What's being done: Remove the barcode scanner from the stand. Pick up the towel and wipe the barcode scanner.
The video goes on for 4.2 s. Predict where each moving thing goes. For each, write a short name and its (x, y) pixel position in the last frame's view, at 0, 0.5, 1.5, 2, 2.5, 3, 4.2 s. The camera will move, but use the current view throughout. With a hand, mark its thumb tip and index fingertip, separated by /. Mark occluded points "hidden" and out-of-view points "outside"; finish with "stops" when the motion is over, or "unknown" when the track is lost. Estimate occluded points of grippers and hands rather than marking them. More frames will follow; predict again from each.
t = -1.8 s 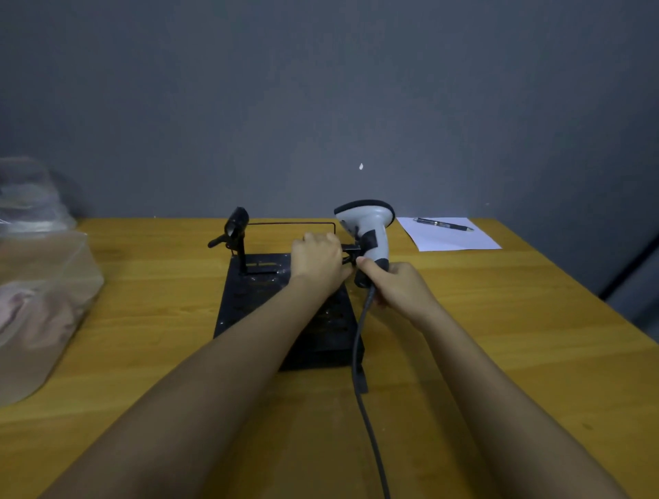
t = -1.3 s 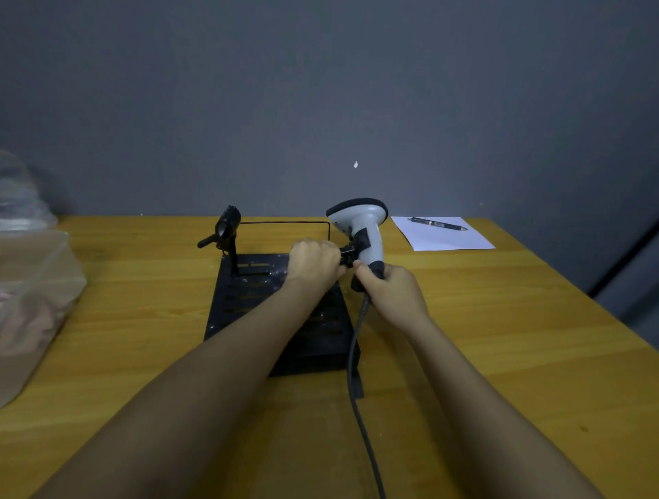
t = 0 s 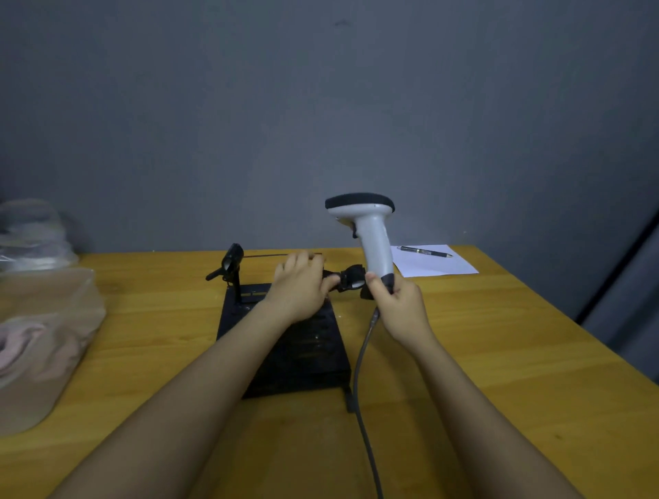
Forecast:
gray and black barcode scanner: (371, 235) (324, 243) (222, 298) (231, 315) (142, 299) (78, 253) (174, 254)
pink towel: (33, 349) (33, 349) (33, 349) (33, 349) (33, 349) (63, 336) (88, 397)
left hand: (339, 273)/(324, 256) (329, 266)/(339, 279) (204, 392)/(202, 301) (207, 388)/(214, 321) (3, 382)/(27, 359) outside/(19, 312) outside/(17, 288)
right hand: (367, 272)/(375, 299) (325, 305)/(338, 331) (244, 346)/(242, 356) (255, 363)/(262, 364) (163, 346)/(185, 339) (101, 282)/(126, 280) (196, 295)/(230, 309)

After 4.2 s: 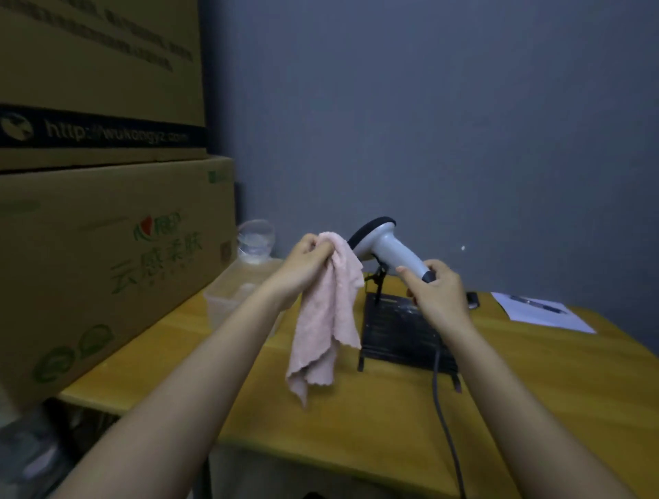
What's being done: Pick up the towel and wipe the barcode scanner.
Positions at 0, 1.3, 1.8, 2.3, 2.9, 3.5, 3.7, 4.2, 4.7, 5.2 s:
gray and black barcode scanner: (389, 247) (413, 352) (392, 335) (394, 331) (342, 342) (352, 344) (366, 345) (381, 332) (378, 328) (385, 323)
pink towel: (327, 312) (394, 379) (398, 345) (371, 410) (349, 417) (374, 367) (385, 356) (396, 399) (399, 402) (431, 355)
left hand: (333, 241)/(335, 248) (404, 369)/(414, 355) (384, 360)/(395, 345) (395, 318)/(397, 345) (342, 327)/(356, 337) (351, 327)/(366, 337) (368, 334)/(381, 344) (377, 318)/(395, 326) (371, 312)/(394, 322) (394, 316)/(402, 324)
right hand: (400, 266)/(410, 279) (417, 360)/(428, 356) (409, 346)/(416, 365) (405, 359)/(419, 350) (362, 385)/(375, 400) (369, 390)/(353, 385) (368, 353)/(358, 330) (404, 364)/(380, 371) (401, 368)/(384, 362) (433, 348)/(411, 338)

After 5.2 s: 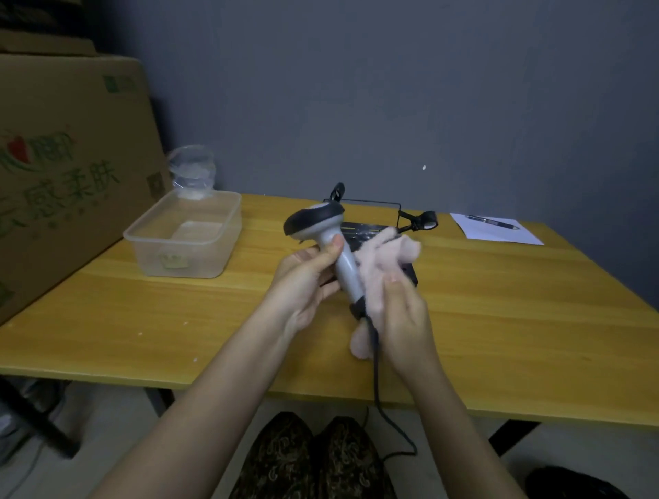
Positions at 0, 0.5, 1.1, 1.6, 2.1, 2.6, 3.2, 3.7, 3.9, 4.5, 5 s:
gray and black barcode scanner: (334, 248) (316, 250) (315, 245) (324, 238) (329, 239) (326, 243) (334, 230) (330, 223) (328, 228) (327, 238) (325, 238)
pink towel: (381, 278) (361, 312) (351, 288) (348, 310) (353, 311) (364, 319) (364, 331) (358, 305) (379, 325) (355, 221) (352, 230)
left hand: (343, 240)/(352, 247) (330, 235)/(329, 240) (340, 232)/(338, 247) (341, 244)/(340, 242) (351, 246)/(345, 242) (356, 253)/(350, 251) (344, 243)/(354, 242) (340, 242)/(336, 233) (338, 241)/(338, 234) (339, 248)/(337, 234) (336, 248)/(334, 237)
right hand: (385, 270)/(361, 262) (372, 300)/(353, 292) (337, 265)/(331, 242) (356, 274)/(353, 250) (360, 277)/(359, 246) (365, 248)/(349, 249) (364, 275)/(350, 286) (349, 289)/(337, 262) (386, 275)/(376, 253) (348, 220)/(340, 198) (349, 216)/(339, 194)

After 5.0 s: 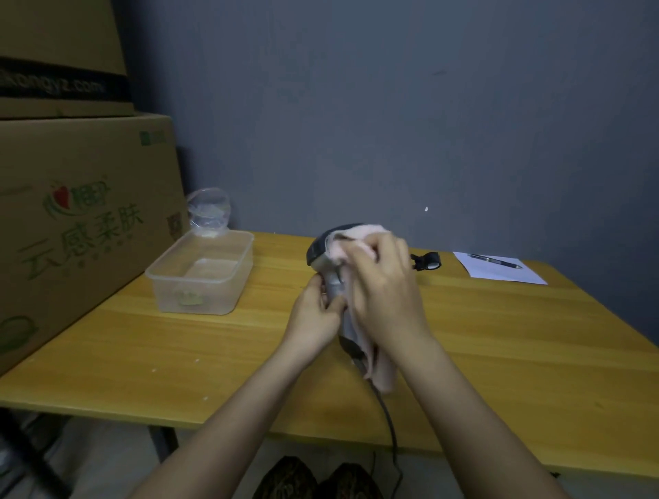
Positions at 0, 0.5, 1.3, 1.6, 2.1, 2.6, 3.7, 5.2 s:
gray and black barcode scanner: (335, 280) (338, 278) (334, 276) (330, 281) (330, 279) (329, 274) (324, 264) (334, 271)
pink towel: (360, 276) (360, 280) (405, 275) (374, 294) (396, 303) (393, 307) (417, 299) (418, 308)
left hand: (345, 290)/(342, 279) (355, 292)/(352, 282) (346, 282)/(339, 271) (339, 289)/(332, 268) (341, 283)/(335, 264) (340, 283)/(333, 270) (334, 271)/(323, 252) (345, 276)/(337, 257)
right hand: (357, 262)/(348, 241) (356, 259)/(347, 236) (394, 259)/(378, 232) (367, 264)/(344, 239) (374, 257)/(350, 252) (397, 258)/(396, 227) (399, 256)/(380, 236) (411, 261)/(386, 246)

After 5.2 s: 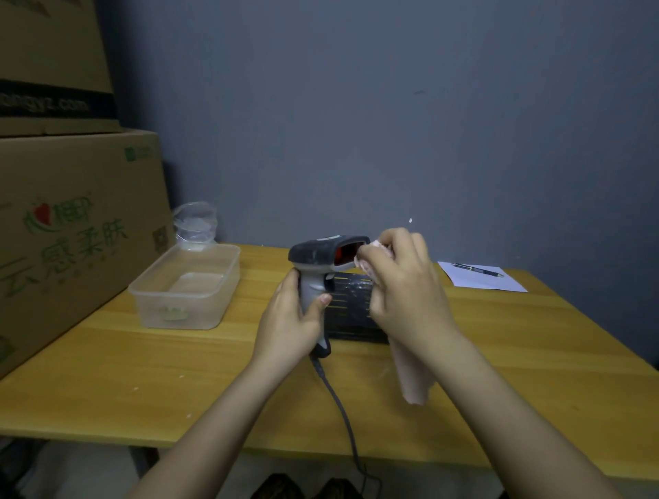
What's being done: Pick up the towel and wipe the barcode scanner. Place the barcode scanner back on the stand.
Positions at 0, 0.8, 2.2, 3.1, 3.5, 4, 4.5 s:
gray and black barcode scanner: (316, 284) (314, 294) (355, 265) (434, 246) (427, 245) (410, 256) (409, 258)
pink towel: (396, 319) (368, 298) (385, 370) (447, 337) (440, 335) (434, 344) (430, 285)
left hand: (327, 289)/(319, 270) (324, 301)/(320, 287) (362, 276)/(366, 278) (401, 282)/(384, 260) (395, 276)/(381, 274) (396, 275)/(380, 278) (389, 248)/(379, 239)
right hand: (389, 273)/(365, 259) (372, 262)/(364, 263) (358, 293)/(366, 300) (439, 258)/(440, 279) (429, 257)/(434, 277) (406, 266)/(419, 286) (421, 221)/(427, 223)

